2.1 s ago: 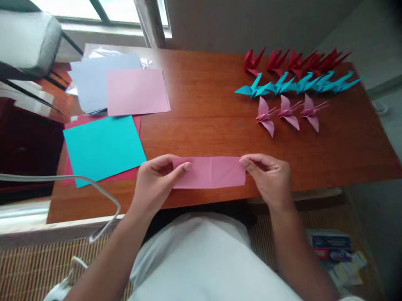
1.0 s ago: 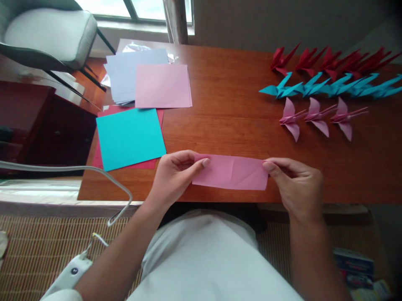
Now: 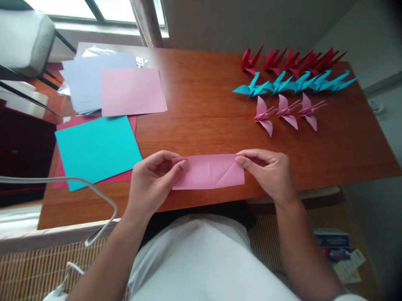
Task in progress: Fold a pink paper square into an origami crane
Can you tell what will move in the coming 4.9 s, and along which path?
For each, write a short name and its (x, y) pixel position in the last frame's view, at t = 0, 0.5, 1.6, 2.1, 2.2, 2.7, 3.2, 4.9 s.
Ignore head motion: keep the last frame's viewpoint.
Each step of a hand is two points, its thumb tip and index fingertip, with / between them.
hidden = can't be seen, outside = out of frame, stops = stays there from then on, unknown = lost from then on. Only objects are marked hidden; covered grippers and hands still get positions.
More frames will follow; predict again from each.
pink creased paper square: (209, 171) (208, 163) (208, 163) (209, 161) (210, 160) (210, 161) (212, 162) (207, 159)
left hand: (191, 164)/(183, 165) (185, 155)/(187, 157) (193, 158)/(207, 158) (203, 168)/(205, 164) (205, 170)/(207, 165) (209, 171)/(207, 158) (206, 172)/(208, 157) (227, 209)/(217, 170)
right hand: (234, 159)/(235, 157) (229, 151)/(230, 153) (215, 154)/(212, 158) (214, 157)/(214, 157) (214, 159)/(214, 157) (215, 167)/(214, 156) (242, 170)/(240, 165) unknown

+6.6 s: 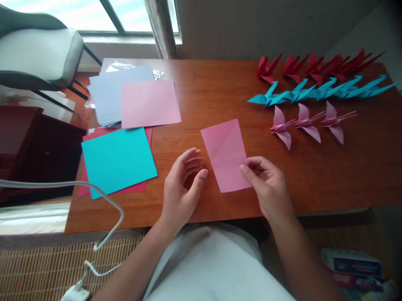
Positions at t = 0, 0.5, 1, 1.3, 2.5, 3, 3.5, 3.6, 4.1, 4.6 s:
pink creased paper square: (226, 156) (223, 174) (222, 183) (220, 185) (239, 189) (227, 174) (220, 176) (220, 175) (223, 177) (225, 177)
left hand: (207, 172)/(201, 154) (215, 161)/(210, 170) (218, 171)/(221, 178) (214, 172)/(217, 180) (229, 207)/(242, 174) (212, 177)/(215, 153) (191, 166)/(193, 173) unknown
right hand: (237, 167)/(239, 169) (245, 163)/(250, 141) (229, 169)/(226, 174) (225, 172)/(222, 178) (246, 168)/(242, 172) (233, 186)/(231, 158) (242, 171)/(239, 176) (243, 172)/(238, 174) (246, 172)/(241, 171) (249, 171)/(244, 173)

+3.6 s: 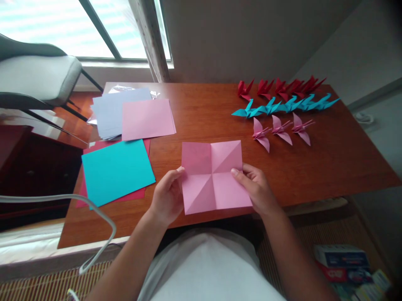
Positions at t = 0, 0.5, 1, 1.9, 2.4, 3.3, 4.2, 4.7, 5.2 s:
right hand: (231, 171)/(228, 174) (233, 170)/(230, 171) (236, 169)/(233, 173) (234, 170)/(231, 173) (234, 170)/(230, 170) (232, 168)/(231, 167) (233, 168)/(231, 168) (232, 169)/(229, 164) (228, 178)/(218, 169)

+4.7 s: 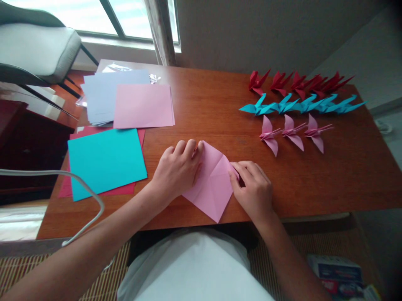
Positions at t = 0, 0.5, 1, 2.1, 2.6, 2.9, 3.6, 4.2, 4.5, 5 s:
left hand: (201, 161)/(202, 143) (200, 160)/(203, 144) (199, 160)/(203, 143) (200, 161)/(203, 143) (200, 168)/(205, 157) (201, 185)/(207, 172) (202, 185)/(207, 174) (201, 185)/(209, 172) (201, 185)/(208, 174) (203, 182)/(211, 168)
right hand: (233, 171)/(230, 165) (227, 181)/(217, 170) (218, 186)/(209, 179) (220, 186)/(207, 181) (220, 186)/(208, 181) (220, 186)/(209, 179) (205, 145)/(206, 146) stops

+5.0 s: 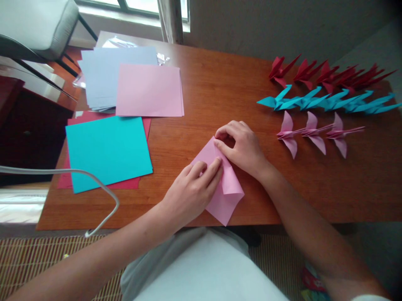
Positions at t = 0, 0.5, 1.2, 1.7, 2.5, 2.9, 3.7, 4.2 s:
right hand: (216, 140)/(218, 141) (216, 140)/(218, 141) (214, 134)/(218, 138) (223, 150)/(225, 151) (217, 137)/(223, 141) (215, 127)/(219, 131) (222, 148)/(230, 150) (211, 131)/(221, 132)

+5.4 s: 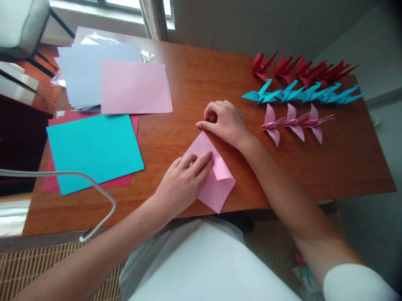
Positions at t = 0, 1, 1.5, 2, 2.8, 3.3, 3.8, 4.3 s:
pink creased paper square: (212, 171) (208, 171) (206, 173) (206, 176) (204, 175) (207, 177) stops
left hand: (203, 173)/(213, 159) (196, 170)/(198, 153) (195, 159)/(184, 147) (195, 161)/(194, 147) (188, 170)/(189, 147) (195, 177)/(204, 154) (200, 178)/(209, 156) (202, 185)/(207, 156)
right hand: (197, 125)/(207, 122) (220, 161)/(212, 155) (212, 168)/(210, 155) (211, 168)/(207, 156) (211, 167)/(204, 151) (210, 165)/(204, 150) (212, 164)/(208, 151) (213, 165)/(211, 153)

